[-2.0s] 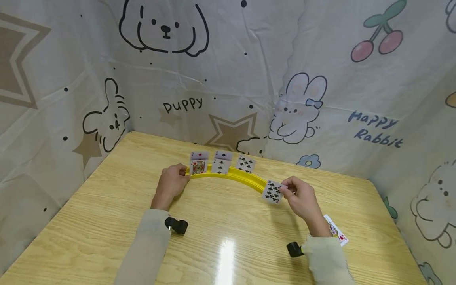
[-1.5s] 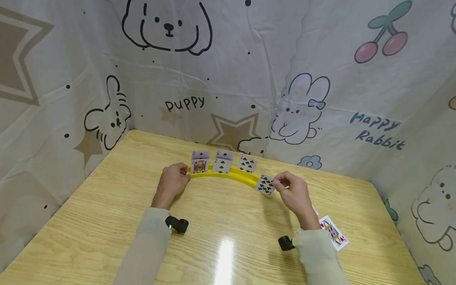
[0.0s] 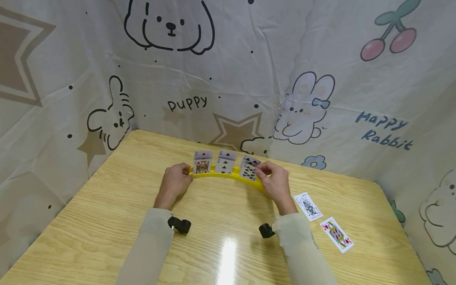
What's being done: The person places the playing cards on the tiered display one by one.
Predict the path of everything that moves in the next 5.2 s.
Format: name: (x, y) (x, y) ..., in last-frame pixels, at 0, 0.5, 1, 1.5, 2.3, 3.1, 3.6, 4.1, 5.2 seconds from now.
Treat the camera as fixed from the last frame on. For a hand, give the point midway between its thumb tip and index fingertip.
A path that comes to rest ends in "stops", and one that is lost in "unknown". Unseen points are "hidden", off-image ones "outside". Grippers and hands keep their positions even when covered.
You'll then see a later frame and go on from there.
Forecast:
right hand: (255, 169) (253, 169) (251, 169) (255, 170) (270, 178) (284, 187) (291, 191) (296, 193) (302, 192)

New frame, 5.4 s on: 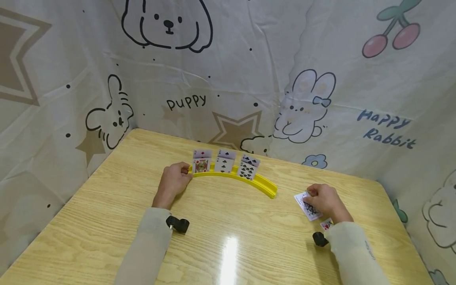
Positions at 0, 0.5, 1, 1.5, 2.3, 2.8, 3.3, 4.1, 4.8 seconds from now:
black-and-white joker playing card: (309, 206) (309, 206) (309, 207) (308, 210) (309, 212) (307, 208) (302, 196) (291, 182) (279, 175)
right hand: (303, 192) (302, 194) (302, 196) (302, 197) (305, 198) (306, 194) (305, 186) (297, 174) (287, 168)

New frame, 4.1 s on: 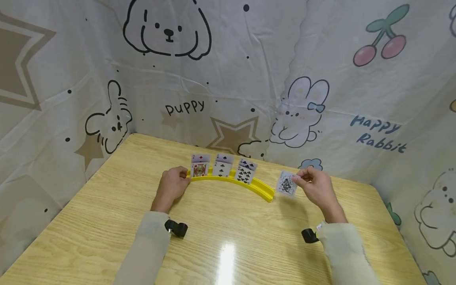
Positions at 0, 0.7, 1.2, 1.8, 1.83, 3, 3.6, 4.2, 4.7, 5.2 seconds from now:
black-and-white joker playing card: (287, 184) (275, 178) (270, 176) stops
right hand: (293, 177) (283, 172) (278, 171) (277, 171) (277, 171) (274, 176) (280, 184) (292, 193) (302, 203) (315, 211)

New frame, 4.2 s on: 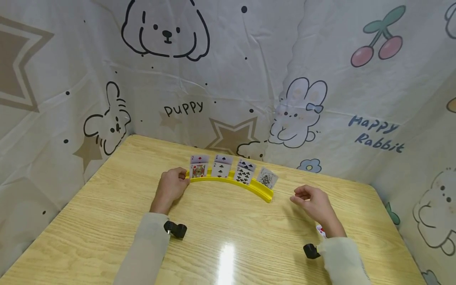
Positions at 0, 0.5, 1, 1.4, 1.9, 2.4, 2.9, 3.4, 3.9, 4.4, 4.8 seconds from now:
queen of hearts playing card: (321, 231) (321, 231) (321, 231) (321, 231) (345, 239) (342, 239) (342, 243) (337, 243) (331, 239) (320, 232) (306, 227)
right hand: (290, 194) (301, 203) (314, 211) (322, 217) (323, 220) (321, 221) (325, 222) (324, 220) (324, 213) (313, 206) (305, 202)

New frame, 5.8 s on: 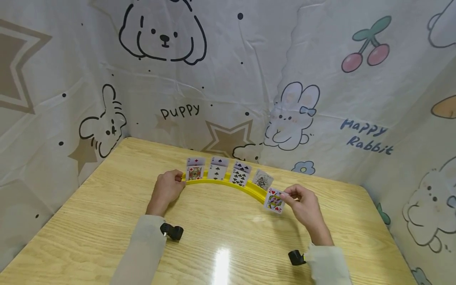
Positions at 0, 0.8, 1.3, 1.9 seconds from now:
queen of hearts playing card: (275, 200) (264, 188) (261, 187) hidden
right hand: (280, 193) (271, 184) (268, 183) unknown

